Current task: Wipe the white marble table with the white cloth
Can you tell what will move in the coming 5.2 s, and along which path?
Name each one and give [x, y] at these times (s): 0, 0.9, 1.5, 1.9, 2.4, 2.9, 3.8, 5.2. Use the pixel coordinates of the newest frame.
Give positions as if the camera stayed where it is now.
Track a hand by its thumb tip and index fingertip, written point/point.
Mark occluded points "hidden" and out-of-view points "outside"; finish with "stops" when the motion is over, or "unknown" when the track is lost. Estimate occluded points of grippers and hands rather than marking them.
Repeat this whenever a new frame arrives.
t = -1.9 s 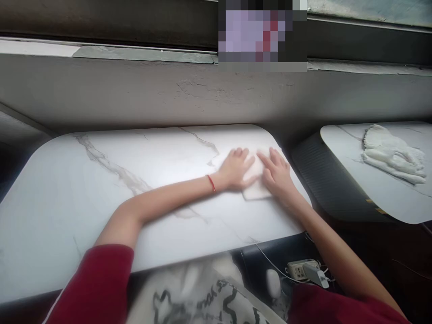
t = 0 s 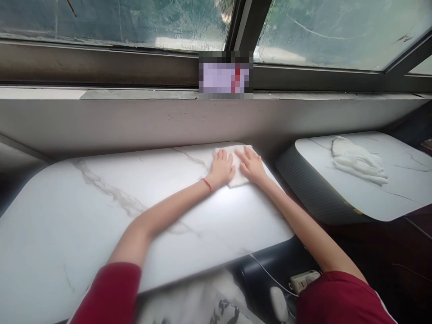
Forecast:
folded white cloth: [236, 166] [230, 168] [223, 156] [220, 161] [224, 213] [207, 196] [174, 162] [174, 217]
left hand: [234, 166]/[230, 155] [230, 165]/[225, 155] [220, 153]/[216, 145] [219, 160]/[215, 149] [220, 214]/[216, 194] [204, 198]/[200, 180] [173, 161]/[168, 150] [171, 214]/[167, 192]
right hand: [241, 162]/[235, 152] [233, 162]/[228, 154] [223, 149]/[221, 143] [222, 156]/[220, 147] [225, 213]/[224, 192] [207, 198]/[206, 178] [175, 161]/[174, 150] [178, 214]/[177, 196]

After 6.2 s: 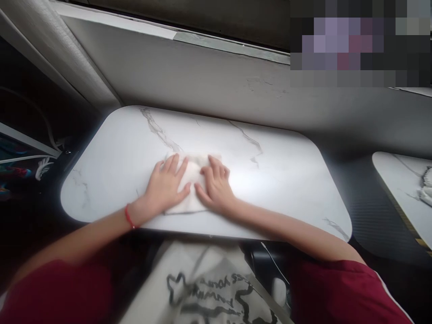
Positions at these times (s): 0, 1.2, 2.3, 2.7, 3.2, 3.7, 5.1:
folded white cloth: [192, 184] [172, 126] [123, 168] [145, 129] [149, 122] [152, 138] [188, 126]
left hand: [188, 180]/[186, 158] [170, 122]/[168, 108] [117, 162]/[118, 143] [141, 124]/[142, 110] [144, 117]/[146, 103] [151, 139]/[150, 121] [188, 121]/[184, 109]
right hand: [196, 183]/[200, 174] [174, 124]/[176, 113] [122, 171]/[126, 149] [144, 131]/[148, 117] [148, 122]/[152, 110] [154, 143]/[157, 126] [189, 126]/[192, 114]

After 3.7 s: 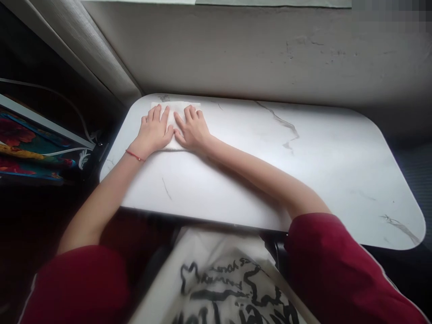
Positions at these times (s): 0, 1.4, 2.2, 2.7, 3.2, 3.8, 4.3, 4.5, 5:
folded white cloth: [173, 126] [209, 110] [216, 139] [249, 184] [267, 133] [266, 115] [268, 132] [281, 168] [309, 177]
left hand: [172, 126]/[169, 108] [209, 105]/[204, 92] [215, 138]/[208, 118] [249, 190]/[245, 163] [267, 138]/[266, 116] [267, 113]/[265, 97] [267, 135]/[267, 116] [276, 171]/[280, 148] [306, 184]/[311, 157]
right hand: [175, 130]/[177, 113] [210, 110]/[212, 96] [221, 138]/[219, 122] [257, 187]/[254, 163] [271, 135]/[273, 115] [273, 111]/[272, 98] [275, 132]/[276, 116] [286, 169]/[289, 149] [312, 177]/[318, 156]

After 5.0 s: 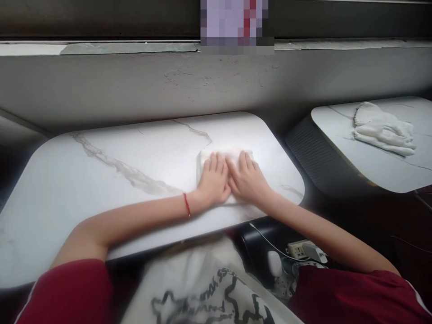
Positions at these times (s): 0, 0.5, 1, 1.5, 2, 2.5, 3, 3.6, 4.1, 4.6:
folded white cloth: [227, 176] [216, 139] [224, 140] [269, 175] [240, 128] [235, 128] [237, 174] [223, 159] [190, 132] [189, 147]
left hand: [225, 183]/[223, 160] [216, 142]/[212, 126] [222, 145]/[219, 130] [271, 190]/[268, 163] [244, 138]/[238, 119] [238, 137]/[234, 119] [238, 186]/[235, 161] [223, 171]/[221, 148] [188, 141]/[187, 123] [186, 155]/[186, 139]
right hand: [228, 175]/[227, 157] [218, 136]/[216, 124] [228, 140]/[224, 128] [275, 173]/[271, 160] [244, 123]/[239, 117] [241, 124]/[236, 117] [242, 171]/[239, 157] [226, 155]/[225, 145] [191, 127]/[191, 122] [192, 148]/[191, 137]

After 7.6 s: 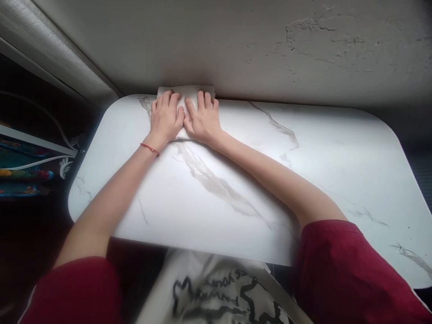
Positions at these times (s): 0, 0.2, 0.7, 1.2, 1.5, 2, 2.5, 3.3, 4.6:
folded white cloth: [185, 113] [185, 113] [188, 126] [151, 199] [124, 185] [140, 129] [151, 121] [193, 188] [224, 119]
left hand: [184, 105]/[184, 97] [184, 103]/[182, 96] [184, 124]/[183, 109] [145, 201]/[146, 177] [116, 185]/[117, 164] [135, 131]/[133, 116] [146, 122]/[144, 107] [188, 191]/[188, 165] [226, 120]/[219, 103]
right hand: [183, 112]/[187, 98] [183, 111]/[187, 97] [188, 129]/[189, 112] [151, 205]/[149, 177] [120, 189]/[117, 163] [139, 134]/[137, 115] [152, 125]/[151, 108] [199, 195]/[191, 169] [231, 123]/[227, 105]

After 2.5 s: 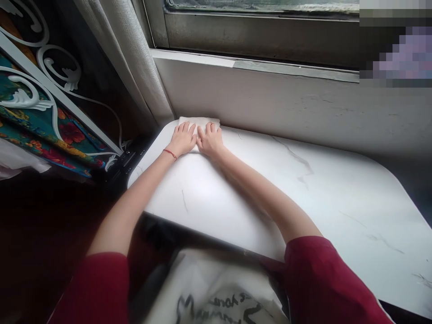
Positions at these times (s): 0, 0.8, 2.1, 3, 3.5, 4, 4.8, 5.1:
folded white cloth: [198, 135] [227, 188] [254, 142] [289, 210] [305, 166] [312, 154] [334, 179] [369, 245]
left hand: [195, 135]/[194, 125] [223, 190]/[223, 171] [258, 142]/[252, 131] [298, 218]/[295, 196] [308, 168]/[305, 151] [319, 154]/[314, 141] [339, 187]/[336, 167] [374, 256]/[370, 223]
right hand: [199, 137]/[199, 127] [232, 194]/[227, 173] [260, 146]/[257, 133] [297, 218]/[296, 193] [314, 163]/[309, 154] [325, 151]/[320, 140] [348, 182]/[339, 171] [391, 253]/[377, 230]

